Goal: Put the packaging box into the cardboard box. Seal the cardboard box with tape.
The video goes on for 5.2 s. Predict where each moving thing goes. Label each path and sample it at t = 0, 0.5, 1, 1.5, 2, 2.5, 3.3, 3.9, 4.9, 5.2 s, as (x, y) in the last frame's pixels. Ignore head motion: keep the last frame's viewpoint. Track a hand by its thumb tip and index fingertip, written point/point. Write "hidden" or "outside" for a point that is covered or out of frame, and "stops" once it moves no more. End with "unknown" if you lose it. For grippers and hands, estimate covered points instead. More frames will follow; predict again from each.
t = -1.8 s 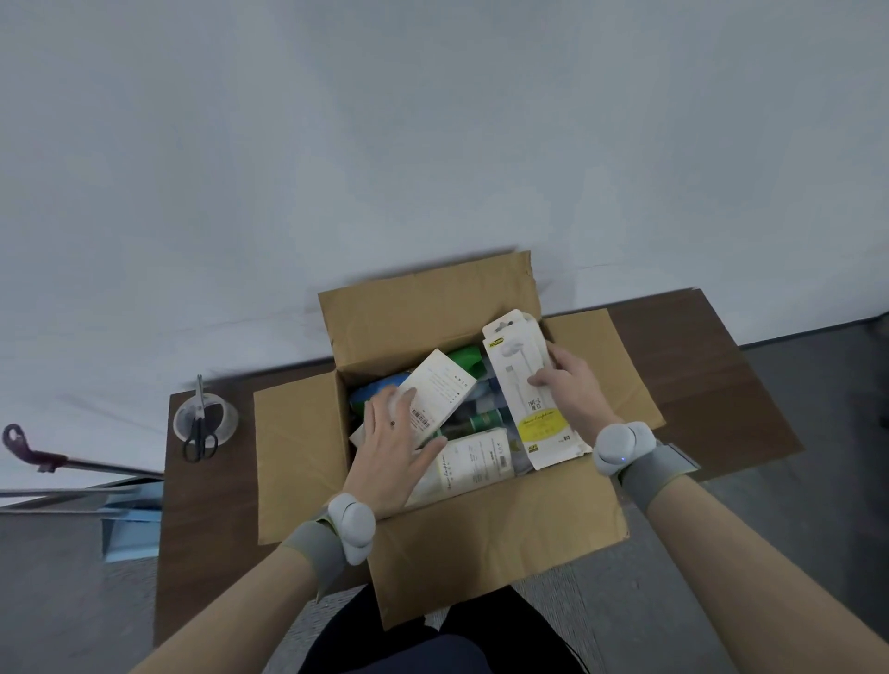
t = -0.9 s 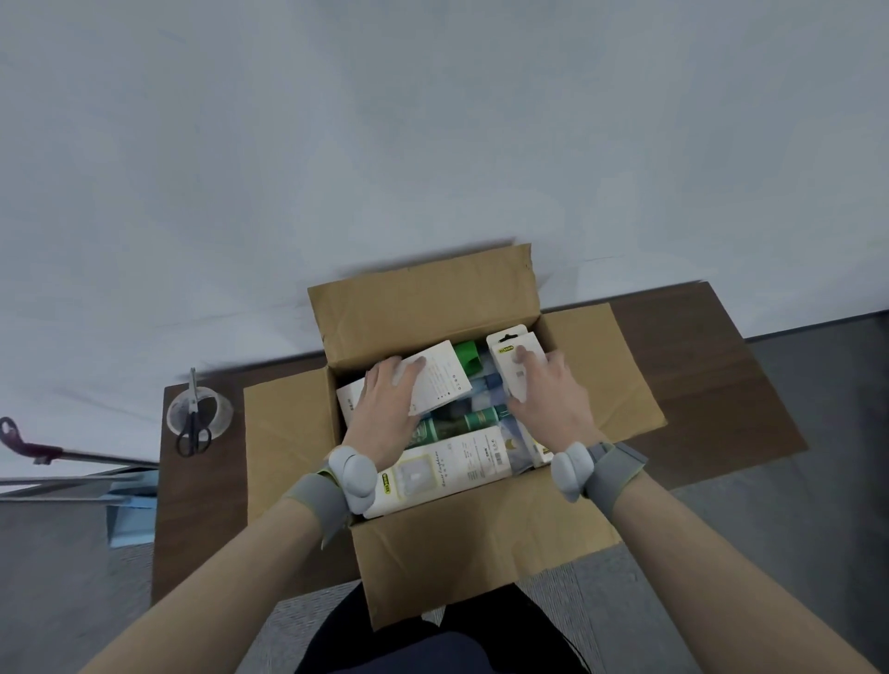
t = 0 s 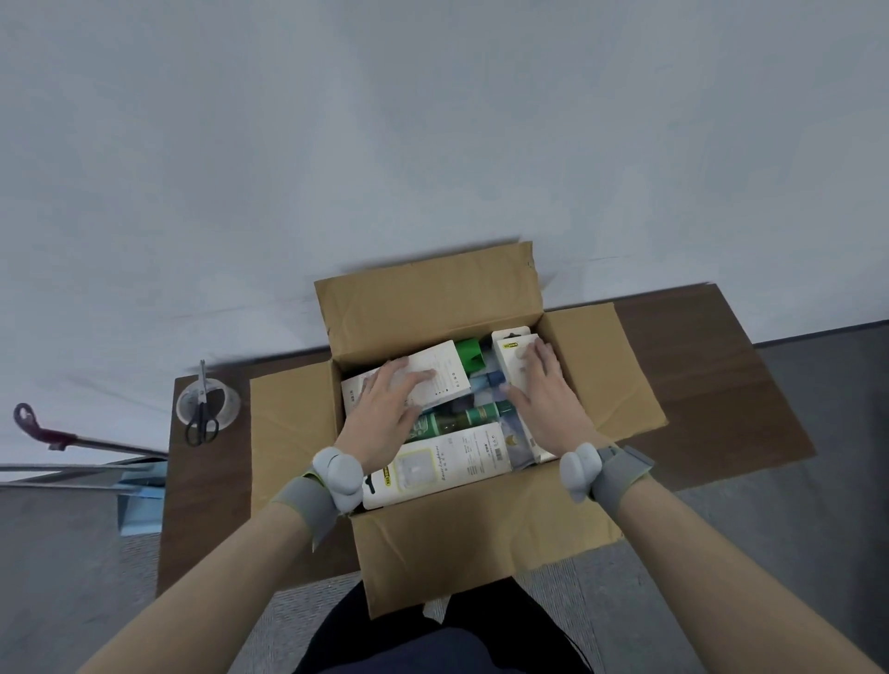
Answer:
brown cardboard box: (447, 422) (447, 422) (459, 421) (465, 422) (458, 420) (461, 421) (457, 409) (451, 407) (454, 420) (454, 418)
white packaging box with printed text: (407, 384) (430, 389) (430, 389) (430, 389) (430, 389) (430, 389) (430, 389) (430, 389) (430, 389) hidden
left hand: (415, 403)/(429, 373) (350, 410)/(334, 381) (307, 434)/(245, 425) (429, 405)/(405, 396) (484, 559)/(464, 429) (458, 606)/(488, 457) (433, 440)/(416, 413) (428, 441)/(398, 368) (353, 328)/(367, 368) (408, 402)/(393, 400)
right hand: (504, 383)/(533, 344) (562, 372)/(573, 345) (609, 381)/(647, 358) (554, 349)/(563, 357) (544, 400)/(535, 402) (546, 405)/(536, 404) (532, 410)/(547, 387) (525, 417)/(538, 374) (524, 411)/(545, 405) (525, 412)/(545, 406)

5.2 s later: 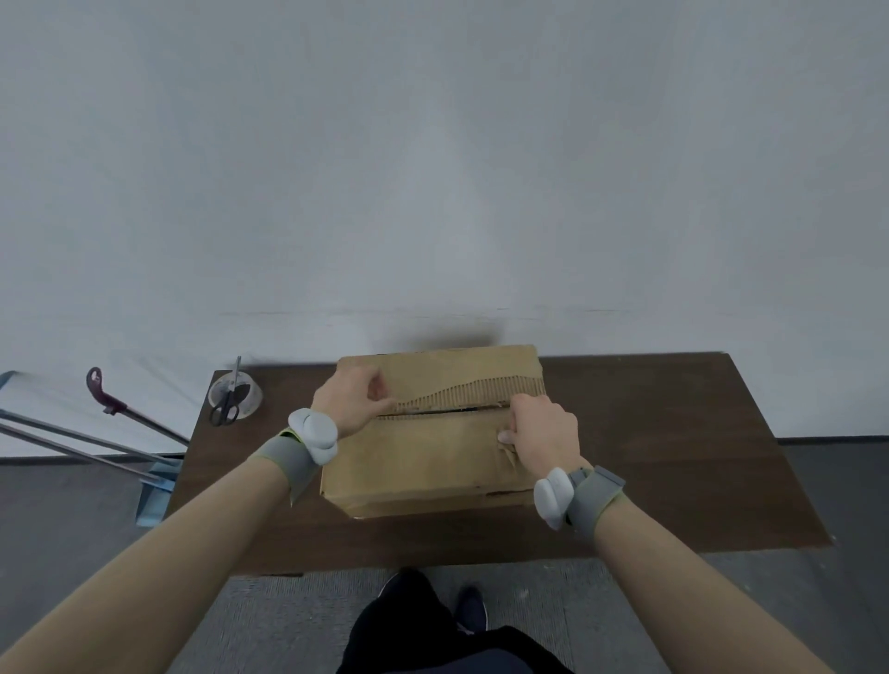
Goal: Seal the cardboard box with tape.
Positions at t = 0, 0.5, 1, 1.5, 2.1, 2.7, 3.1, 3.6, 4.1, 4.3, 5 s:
black-handled scissors: (228, 397) (228, 397) (228, 397) (228, 397) (234, 392) (295, 421) stops
roll of clear tape: (235, 395) (235, 395) (235, 395) (235, 395) (235, 395) (235, 395) (235, 395) (235, 395) (246, 381) (258, 353) (405, 378)
left hand: (393, 401)/(382, 397) (396, 410)/(381, 404) (395, 410)/(375, 403) (253, 381)/(239, 391) (235, 399)/(213, 401) (291, 428)/(276, 428) (298, 420)/(282, 417) (217, 395)/(200, 384) (231, 383)/(220, 384) (243, 356)/(234, 351) (392, 391)/(389, 371)
right hand: (499, 428)/(517, 424) (455, 421)/(456, 409) (403, 382)/(413, 384) (408, 374)/(415, 388) (411, 374)/(419, 387) (411, 375)/(421, 389) (413, 376)/(420, 387) (412, 377)/(420, 388) (409, 374)/(417, 386) (409, 372)/(416, 384) (447, 393)/(451, 394)

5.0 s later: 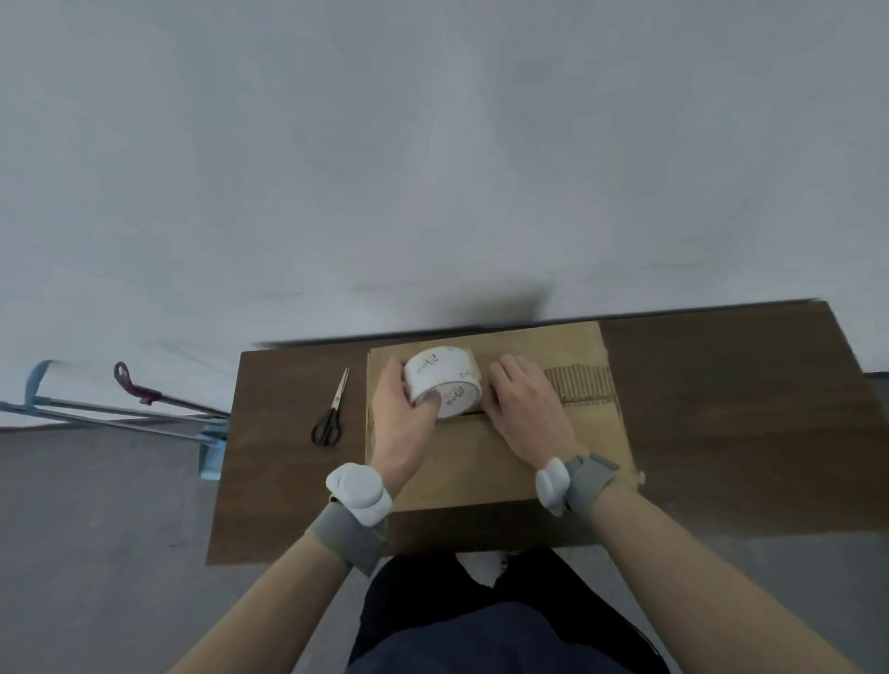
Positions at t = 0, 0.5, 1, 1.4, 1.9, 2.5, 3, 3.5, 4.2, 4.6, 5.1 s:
roll of clear tape: (443, 381) (503, 397) (502, 399) (519, 398) (532, 408) (539, 424) (548, 434) (526, 396) (529, 388) (527, 396) (535, 401)
left hand: (430, 397)/(425, 375) (485, 411)/(477, 399) (482, 415)/(479, 400) (503, 412)/(497, 397) (540, 438)/(514, 417) (524, 381)/(524, 426) (536, 441)/(533, 389) (500, 418)/(518, 357) (519, 399)/(519, 376) (516, 387)/(506, 408) (532, 365)/(521, 390)
right hand: (492, 390)/(497, 392) (571, 362)/(577, 393) (540, 383)/(545, 402) (576, 381)/(577, 398) (585, 388)/(594, 396) (594, 388)/(594, 403) (567, 398)/(565, 397) (533, 366)/(539, 368) (541, 345)/(563, 360) (571, 370)/(584, 330) (596, 359)/(602, 336)

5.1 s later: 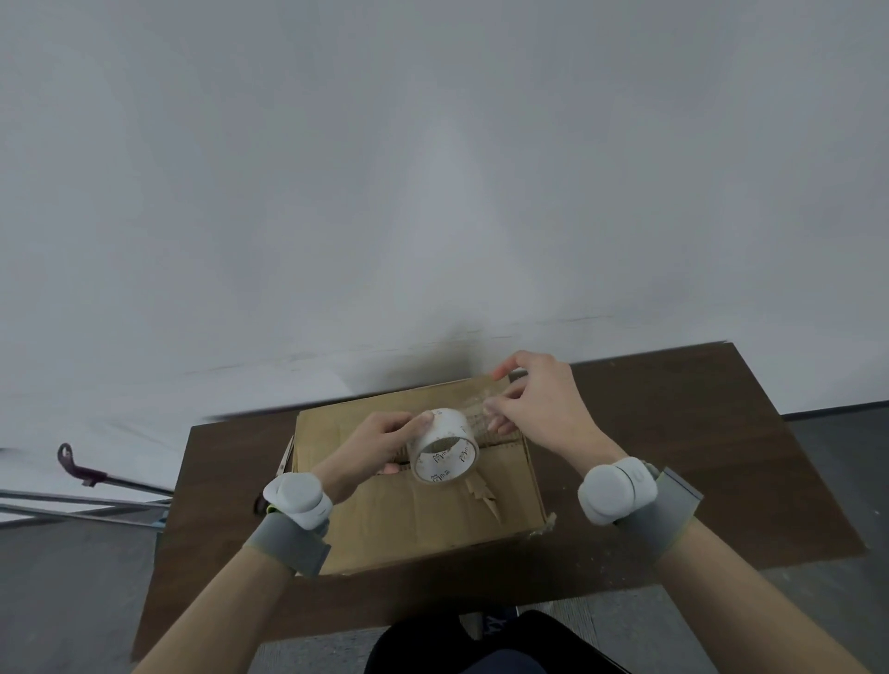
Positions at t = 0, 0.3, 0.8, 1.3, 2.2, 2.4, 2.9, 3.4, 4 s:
roll of clear tape: (443, 446) (446, 443) (440, 432) (435, 414) (447, 444) (451, 441) stops
left hand: (431, 411)/(433, 437) (426, 425)/(415, 455) (478, 421)/(438, 425) (478, 399)/(421, 410) (479, 398)/(442, 430) (482, 396)/(454, 421) (474, 399)/(454, 419) stops
right hand: (491, 402)/(494, 380) (504, 407)/(507, 396) (537, 419)/(533, 418) (550, 403)/(548, 406) (548, 432)/(552, 434) (549, 432)/(553, 436) (539, 439)/(541, 436) (521, 445)/(533, 462) (524, 417)/(526, 424)

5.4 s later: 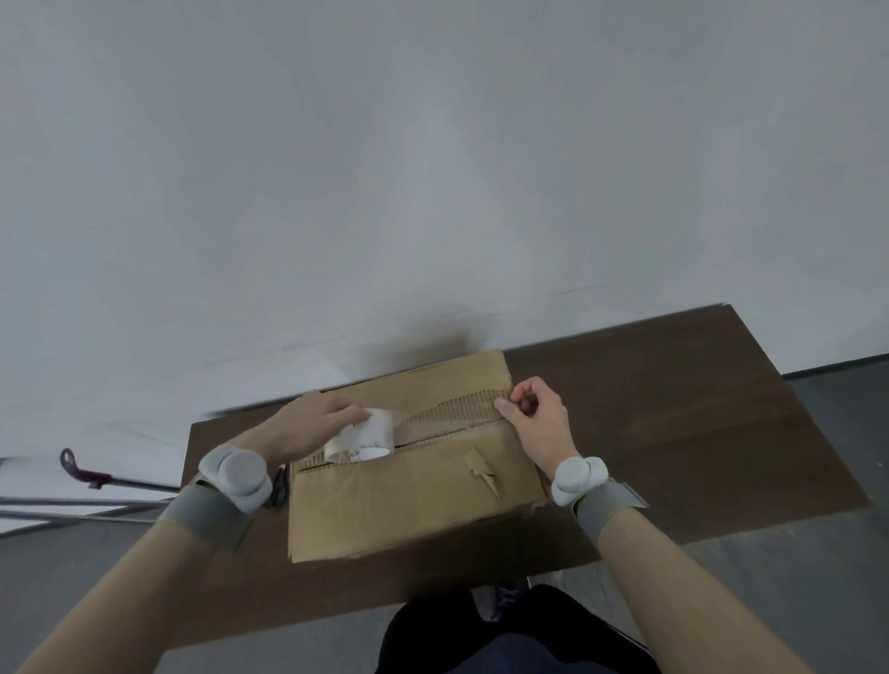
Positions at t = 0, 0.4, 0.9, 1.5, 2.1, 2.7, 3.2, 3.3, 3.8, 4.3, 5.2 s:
roll of clear tape: (358, 435) (327, 446) (315, 447) (326, 450) (303, 464) (231, 483) (245, 484) (250, 486) (248, 491) (276, 491) (250, 508)
left hand: (369, 406)/(358, 431) (365, 422)/(330, 432) (333, 420)/(295, 441) (364, 420)/(330, 434) (317, 446)/(295, 460) (239, 458)/(229, 473) (270, 465)/(259, 468) (277, 462)/(264, 465) (270, 470)/(246, 491) (300, 468)/(285, 477) (261, 484)/(245, 509)
right hand: (499, 402)/(512, 404) (498, 401)/(513, 404) (498, 405)/(507, 405) (405, 444)/(407, 441) (395, 450)/(397, 445) (385, 449)/(391, 449) (290, 476)/(296, 475) (289, 466)/(299, 472) (283, 463)/(303, 472) (285, 470)/(300, 468) (279, 469)/(302, 462)

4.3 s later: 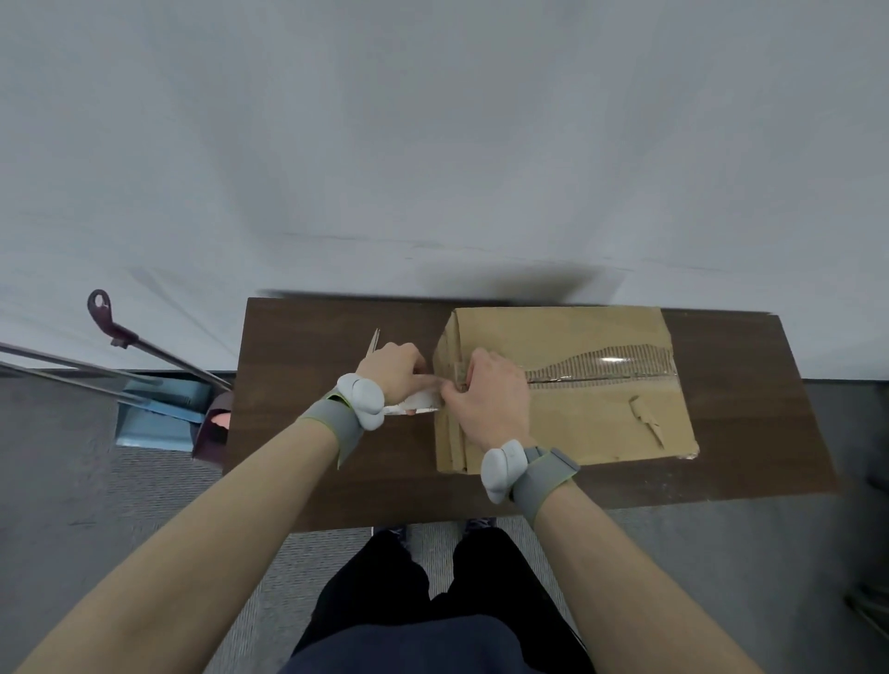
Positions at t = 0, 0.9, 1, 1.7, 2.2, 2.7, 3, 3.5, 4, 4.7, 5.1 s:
black-handled scissors: (369, 361) (369, 361) (369, 361) (369, 361) (369, 361) (366, 367) (354, 338) (385, 414) (406, 464) (412, 431) (413, 437)
roll of clear tape: (411, 397) (379, 409) (380, 409) (386, 411) (389, 434) (384, 446) (383, 429) (386, 399) stops
left hand: (444, 379)/(418, 385) (393, 387)/(374, 409) (387, 388)/(374, 408) (392, 389)/(387, 404) (383, 418)/(394, 429) (374, 432)/(376, 435) (374, 416)/(374, 428) (385, 383)/(390, 392) (385, 377)/(388, 388) stops
right hand: (445, 379)/(470, 381) (438, 377)/(466, 375) (441, 376)/(463, 372) (397, 356)/(407, 358) (363, 392)/(378, 387) (364, 389)/(372, 380) (354, 358)/(367, 361) (375, 432)/(379, 446) (396, 476)/(403, 507) (403, 449)/(415, 475) (405, 459)/(414, 478)

